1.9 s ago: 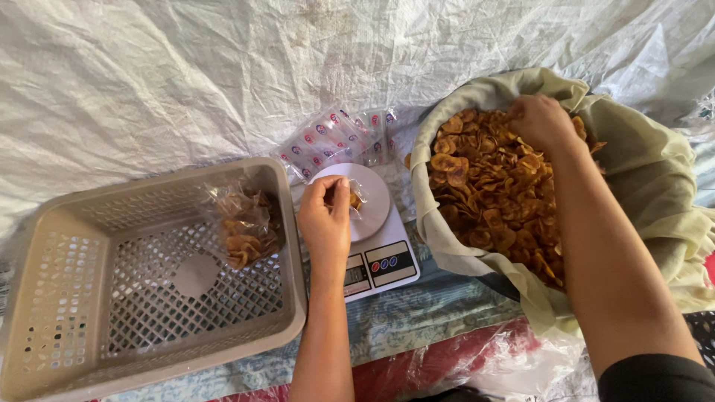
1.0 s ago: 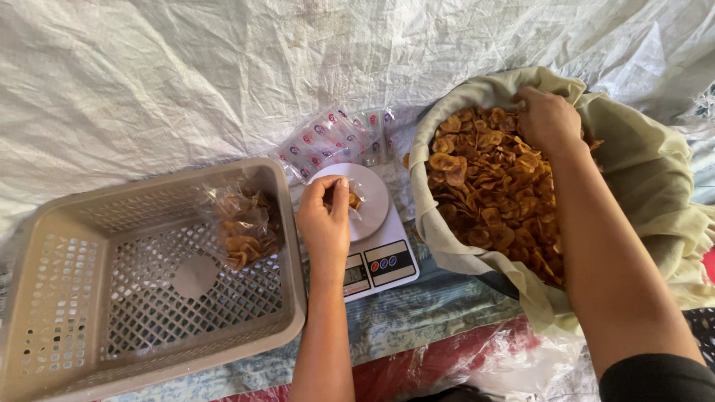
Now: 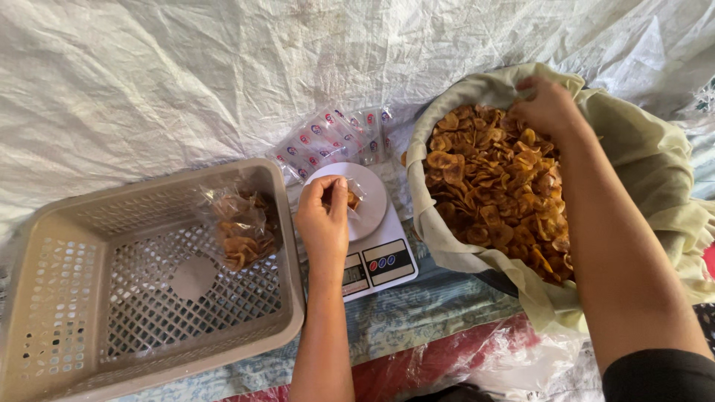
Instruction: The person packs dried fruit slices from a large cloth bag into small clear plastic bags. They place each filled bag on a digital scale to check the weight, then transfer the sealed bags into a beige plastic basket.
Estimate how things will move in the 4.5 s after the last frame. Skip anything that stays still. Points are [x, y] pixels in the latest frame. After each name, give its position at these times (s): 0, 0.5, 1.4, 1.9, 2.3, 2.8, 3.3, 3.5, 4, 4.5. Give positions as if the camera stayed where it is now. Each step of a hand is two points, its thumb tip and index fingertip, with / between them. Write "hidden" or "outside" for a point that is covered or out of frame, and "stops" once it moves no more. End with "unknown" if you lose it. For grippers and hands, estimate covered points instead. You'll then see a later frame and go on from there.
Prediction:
handful of dried fruit slices: hidden hidden hidden [493, 109] [359, 195] hidden hidden hidden [353, 168] [349, 195]
right hand: [514, 113]/[518, 94] [516, 120]/[504, 106] [523, 129]/[510, 107] [496, 119]/[506, 110] [364, 201]/[374, 191] [350, 195]/[352, 188] [341, 188]/[337, 156] [341, 187]/[334, 148] [362, 169]/[358, 146] [350, 191]/[356, 169]

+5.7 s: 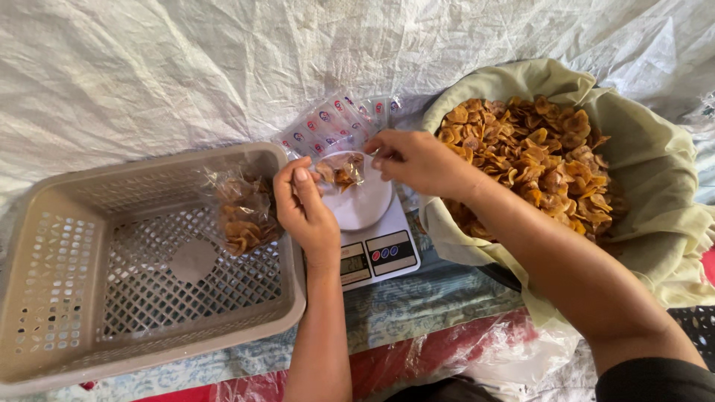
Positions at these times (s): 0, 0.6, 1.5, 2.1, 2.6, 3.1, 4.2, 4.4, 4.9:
left hand: [300, 172]/[306, 160] [320, 176]/[327, 168] [326, 177]/[333, 169] [324, 176]/[332, 169] [323, 176]/[330, 169] [323, 176]/[330, 169] [325, 175]/[332, 169] [330, 173]/[339, 167] [334, 172]/[343, 165]
right hand: [380, 167]/[368, 150] [528, 95]/[525, 92] [504, 122]/[510, 118] [500, 124]/[507, 119] [539, 124]/[544, 128] [505, 131]/[514, 125] [517, 124]/[517, 117] [518, 113]/[513, 108] [507, 128]/[506, 126]

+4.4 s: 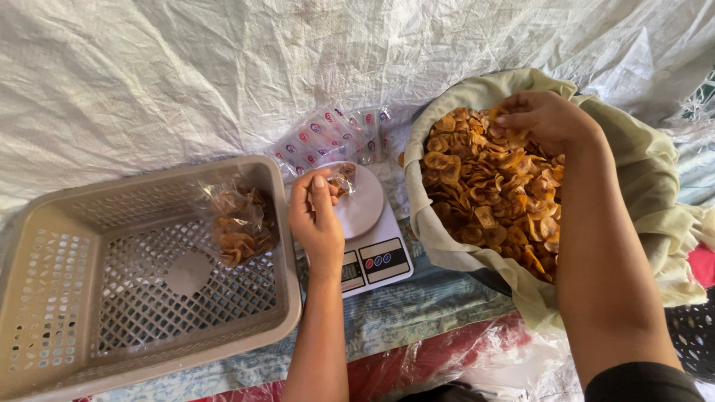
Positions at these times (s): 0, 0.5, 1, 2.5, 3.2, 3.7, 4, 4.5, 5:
handful of dried fruit slices: [505, 122] [499, 130] [466, 128] hidden [475, 151] [444, 137] hidden hidden hidden
left hand: [319, 180]/[328, 174] [323, 179]/[332, 172] [302, 180]/[302, 169] [302, 186]/[294, 172] [308, 185]/[300, 171] [303, 184]/[294, 170] [293, 189]/[286, 175] [284, 190]/[272, 179] [286, 192]/[273, 180]
right hand: [501, 117]/[496, 112] [491, 132]/[491, 129] [467, 131]/[461, 113] [476, 131]/[484, 126] [476, 148]/[475, 145] [444, 148]/[441, 142] [356, 218]/[343, 211] [329, 197]/[324, 185] [333, 213]/[327, 198]

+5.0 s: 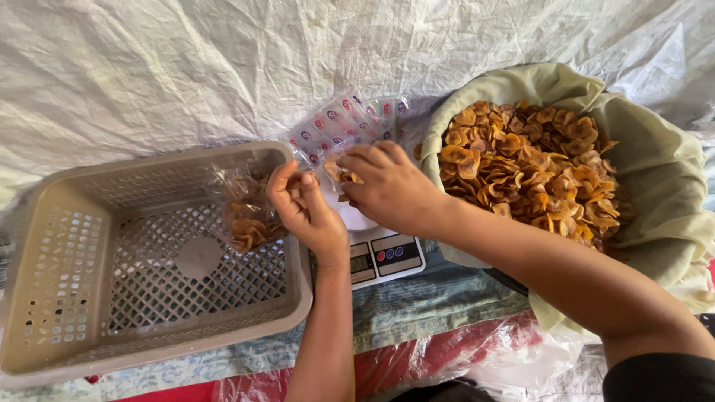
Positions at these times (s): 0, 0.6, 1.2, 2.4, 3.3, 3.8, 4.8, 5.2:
handful of dried fruit slices: hidden [353, 154] [359, 155] [362, 154] [364, 155] [306, 162] [306, 162] [316, 160]
left hand: [306, 177]/[294, 164] [355, 168]/[343, 145] [357, 167]/[347, 151] [356, 166]/[353, 148] [352, 167]/[349, 149] [304, 174]/[291, 163] [304, 177]/[287, 166] [313, 173]/[297, 160]
right hand: [353, 202]/[347, 186] [362, 158]/[362, 148] [375, 154]/[364, 148] [371, 172]/[369, 139] [376, 171]/[372, 147] [366, 220]/[345, 194] [352, 199]/[350, 194] [350, 155]/[344, 137]

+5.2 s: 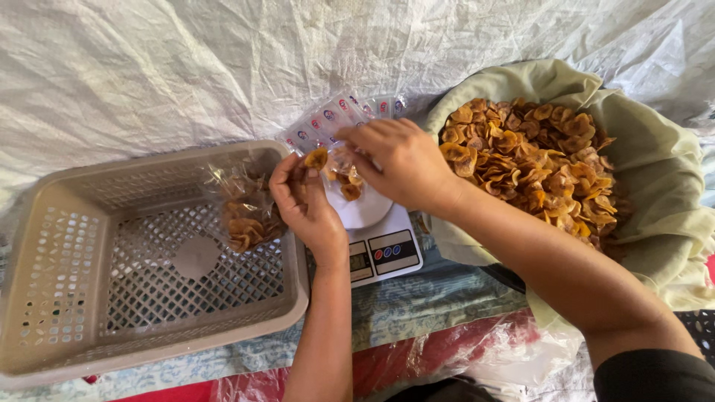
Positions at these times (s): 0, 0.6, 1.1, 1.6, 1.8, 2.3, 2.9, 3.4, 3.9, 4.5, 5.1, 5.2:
handful of dried fruit slices: [315, 159] [334, 157] hidden hidden hidden hidden hidden hidden hidden hidden hidden hidden
left hand: [312, 172]/[295, 158] [331, 169]/[319, 150] [294, 177]/[276, 160] [292, 177]/[276, 160] [289, 174]/[275, 157] [299, 172]/[288, 156] stops
right hand: [348, 154]/[343, 135] [351, 159]/[347, 144] [348, 191]/[346, 180] [352, 188]/[342, 176] [368, 160]/[352, 145] [388, 151]/[380, 138] [375, 196]/[356, 194] [353, 199]/[339, 171] [358, 191]/[345, 175] [357, 202]/[357, 190] [473, 117]/[497, 110] [447, 115]/[464, 98]

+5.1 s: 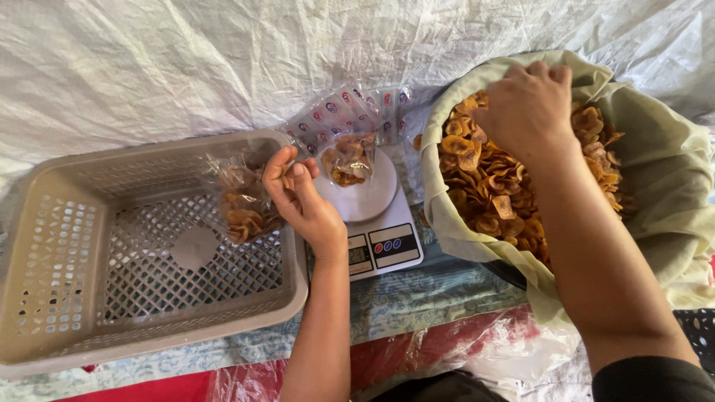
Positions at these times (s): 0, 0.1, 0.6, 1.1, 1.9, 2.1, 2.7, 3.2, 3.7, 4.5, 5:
small clear plastic bag of fruit slices: [350, 161] [350, 161] [350, 161] [360, 156] [386, 169] [386, 163] [372, 157] [362, 152] [369, 158] stops
left hand: [297, 168]/[288, 152] [296, 168]/[287, 152] [296, 169]/[288, 152] [310, 172]/[297, 151] [358, 155]/[378, 147] [388, 173]/[373, 146] [378, 166]/[373, 152] [360, 167]/[355, 143] [385, 176]/[361, 135] [358, 160]/[344, 137] [376, 171]/[360, 139]
right hand: [475, 113]/[500, 106] [449, 110]/[466, 93] [366, 188]/[350, 167] [376, 135]/[365, 127] [399, 130]/[393, 119] [403, 120]/[404, 112] [354, 114]/[358, 109] [386, 147]/[383, 140] [395, 148]/[387, 139] [396, 132]/[388, 126] [397, 139]/[392, 122]

